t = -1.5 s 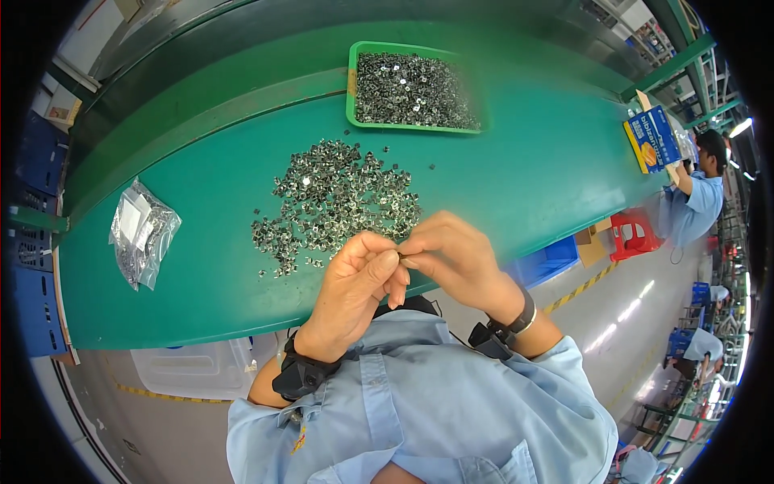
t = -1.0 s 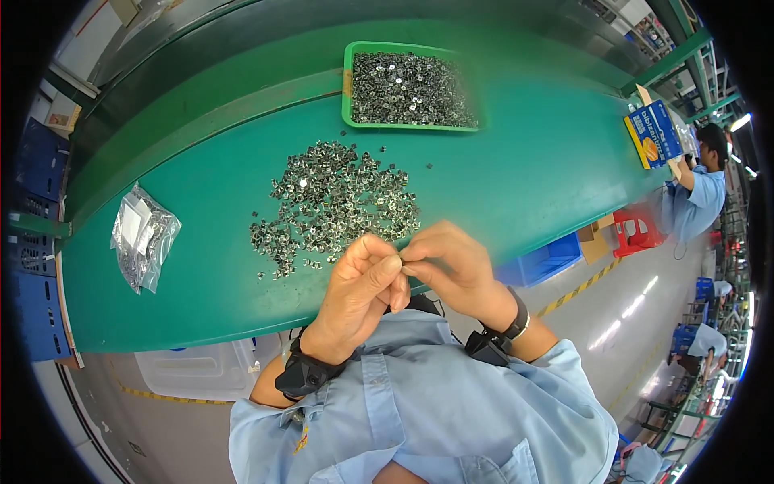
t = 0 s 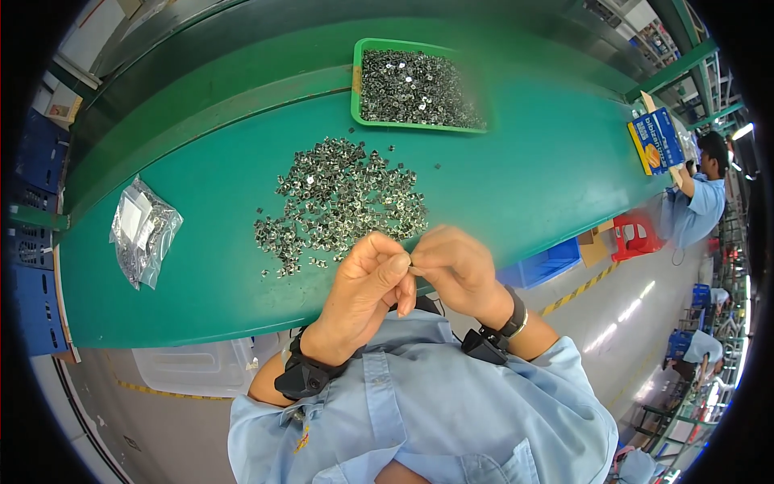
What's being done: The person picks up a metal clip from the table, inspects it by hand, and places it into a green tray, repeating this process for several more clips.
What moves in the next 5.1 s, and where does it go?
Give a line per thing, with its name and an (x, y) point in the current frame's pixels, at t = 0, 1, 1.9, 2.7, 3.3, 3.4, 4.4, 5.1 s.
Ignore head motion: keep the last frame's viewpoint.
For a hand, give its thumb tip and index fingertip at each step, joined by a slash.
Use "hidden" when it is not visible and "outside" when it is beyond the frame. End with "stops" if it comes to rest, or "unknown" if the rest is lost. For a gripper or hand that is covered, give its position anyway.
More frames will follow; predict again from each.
small metal clip: hidden hidden (407, 233) (404, 254) (414, 269) (415, 269) (417, 269) (418, 261)
left hand: (395, 254)/(404, 259) (385, 244)/(399, 238) (391, 240)/(404, 235) (387, 249)/(408, 251) (401, 265)/(408, 266) stops
right hand: (415, 267)/(418, 263) (452, 124)/(452, 117) (421, 242)/(421, 227) (414, 262)/(417, 248) (418, 275)/(423, 265) (419, 276)/(423, 266) (421, 271)/(425, 265) (422, 265)/(427, 258)

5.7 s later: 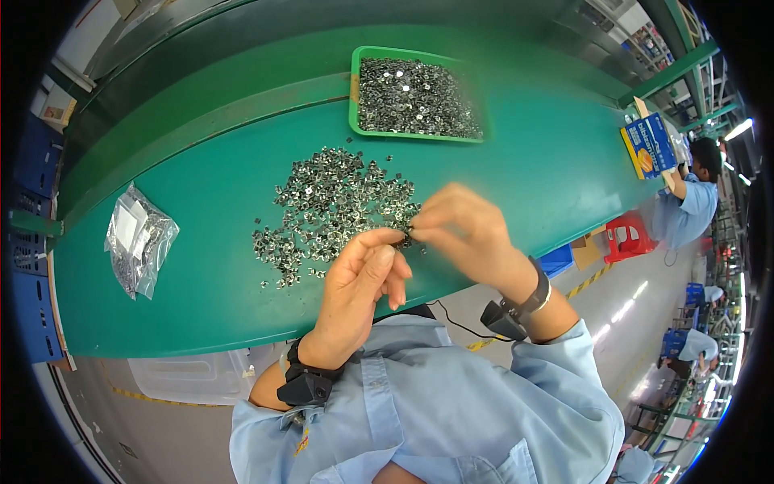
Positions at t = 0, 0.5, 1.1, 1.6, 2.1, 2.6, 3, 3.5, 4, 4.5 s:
small metal clip: (409, 232) (399, 255) (417, 215) hidden hidden hidden hidden hidden hidden hidden
small metal clip: hidden hidden (423, 248) (423, 248) (425, 243) (412, 256) (413, 268) (423, 282) (429, 289) (423, 283)
left hand: (382, 250)/(399, 239) (386, 261)/(397, 255) (385, 256)/(399, 251) (373, 258)/(389, 249) (383, 264)/(396, 255) (395, 257)/(407, 253) (396, 264)/(407, 261) (404, 278)/(409, 279) (405, 280)/(415, 284) (407, 274)/(408, 278)
right hand: (420, 232)/(424, 223) (411, 261)/(410, 251) (425, 217)/(428, 207) (444, 224)/(449, 211) (428, 253)/(435, 240) (416, 265)/(418, 250) (416, 271)/(418, 259) (422, 285)/(425, 275) (426, 289)/(431, 281) (420, 285)/(425, 279)

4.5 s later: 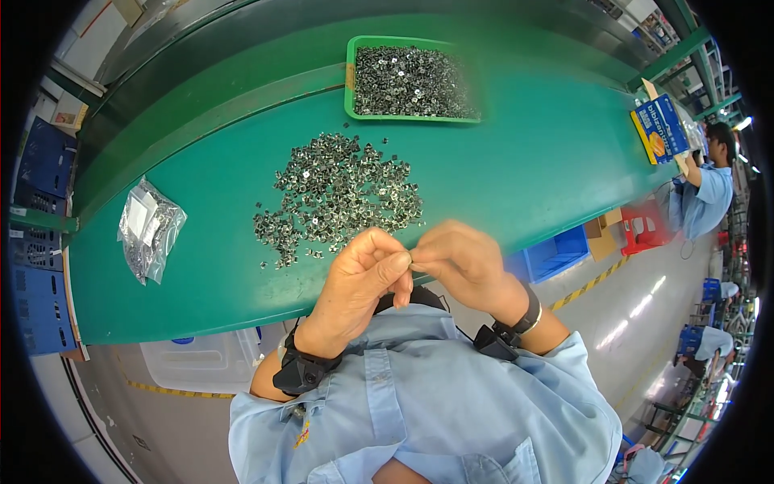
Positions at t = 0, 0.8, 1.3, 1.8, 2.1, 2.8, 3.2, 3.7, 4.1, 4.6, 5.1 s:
small metal clip: (410, 259) (425, 94) hidden hidden hidden hidden hidden hidden hidden hidden hidden
small metal clip: hidden (422, 223) (422, 223) (412, 244) (395, 246) (390, 250) (396, 250) (406, 251) (407, 260) (430, 175) hidden
left hand: (398, 253)/(401, 257) (378, 233)/(391, 232) (373, 240)/(385, 236) (399, 241)/(408, 238) (381, 238)/(397, 239) (372, 241)/(389, 245) (383, 245)/(393, 248) (395, 245)/(400, 252) (393, 250)/(401, 257) (387, 235)/(400, 234) (391, 245)/(403, 243)
right hand: (414, 265)/(417, 259) (435, 104)/(437, 101) (440, 227)/(440, 214) (424, 251)/(423, 237) (405, 257)/(400, 236) (401, 255)/(399, 242) (407, 258)/(405, 246) (417, 258)/(417, 247) (417, 264)/(419, 258) (433, 174)/(436, 167) (430, 186)/(426, 175)

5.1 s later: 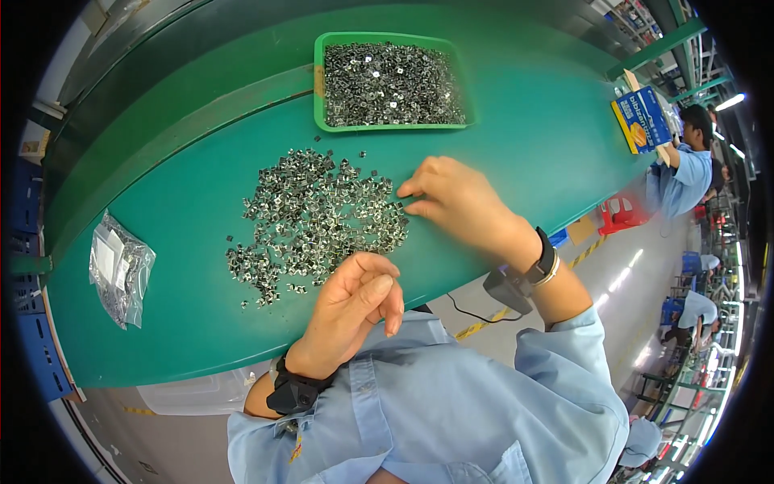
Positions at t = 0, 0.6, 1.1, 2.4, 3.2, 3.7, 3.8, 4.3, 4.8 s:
small metal clip: (402, 203) (419, 215) (412, 244) (412, 226) (400, 260) (403, 290) (409, 287) (413, 290) (419, 212)
left hand: (381, 276)/(393, 271) (390, 260)/(398, 252) (402, 247)/(409, 242) (386, 233)/(385, 220) (388, 259)/(401, 258) (390, 284)/(396, 294) (393, 282)/(399, 293) (397, 284)/(404, 290) (383, 266)/(396, 262)
right hand: (416, 201)/(411, 190) (429, 221)/(430, 211) (424, 249)/(423, 236) (417, 235)/(419, 221) (406, 266)/(416, 255) (408, 295)/(417, 286) (413, 291)/(420, 282) (418, 292)/(426, 286) (424, 213)/(430, 204)

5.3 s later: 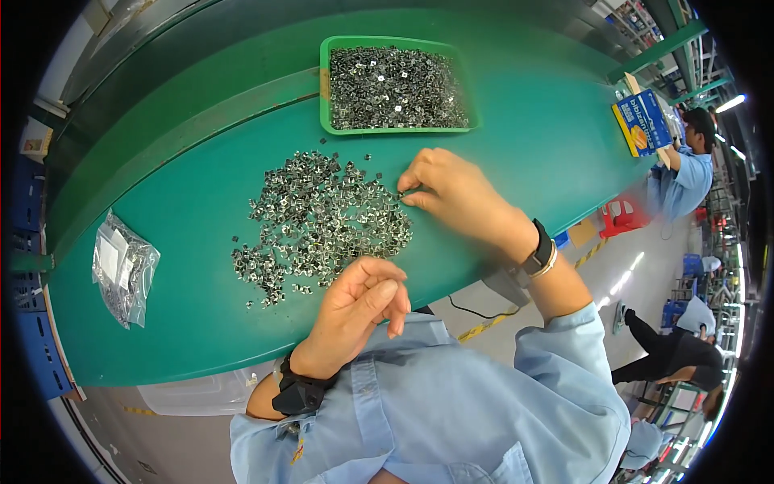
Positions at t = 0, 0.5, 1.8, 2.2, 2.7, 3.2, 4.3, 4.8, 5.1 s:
small metal clip: (400, 195) (423, 214) (393, 278) (398, 276) (407, 281) (406, 291) hidden hidden hidden
small metal clip: hidden hidden hidden hidden hidden hidden (405, 202) (397, 281) (398, 285)
right hand: (413, 197)/(410, 185) (431, 223)/(433, 211) (405, 282)/(403, 270) (407, 281)/(407, 272) (414, 286)/(417, 277) (414, 293)/(416, 287) (423, 208)/(419, 194) (409, 286)/(408, 275) (409, 290)/(412, 279)

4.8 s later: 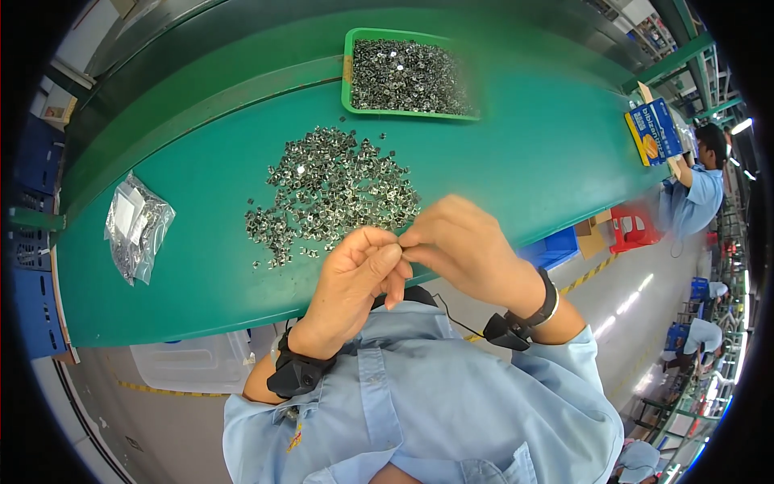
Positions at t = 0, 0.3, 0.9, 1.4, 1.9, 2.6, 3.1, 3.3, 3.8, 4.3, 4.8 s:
small metal clip: hidden hidden hidden hidden hidden hidden (418, 170) (413, 202) (403, 222) (393, 242) (392, 242)
left hand: (387, 244)/(400, 243) (388, 249)/(402, 254) (395, 247)/(404, 251) (393, 249)/(401, 253) (389, 242)/(400, 251) (372, 239)/(391, 239) (378, 240)/(395, 240) (380, 234)/(395, 234) (384, 238)/(394, 247) stops
right hand: (413, 255)/(412, 240) (413, 259)/(417, 245) (416, 259)/(420, 246) (416, 261)/(418, 252) (410, 257)/(416, 249) (431, 127)/(433, 116) (426, 184)/(419, 161) (421, 206)/(403, 163) (418, 253)/(363, 226) (410, 249)/(376, 214) (402, 249)/(405, 237)

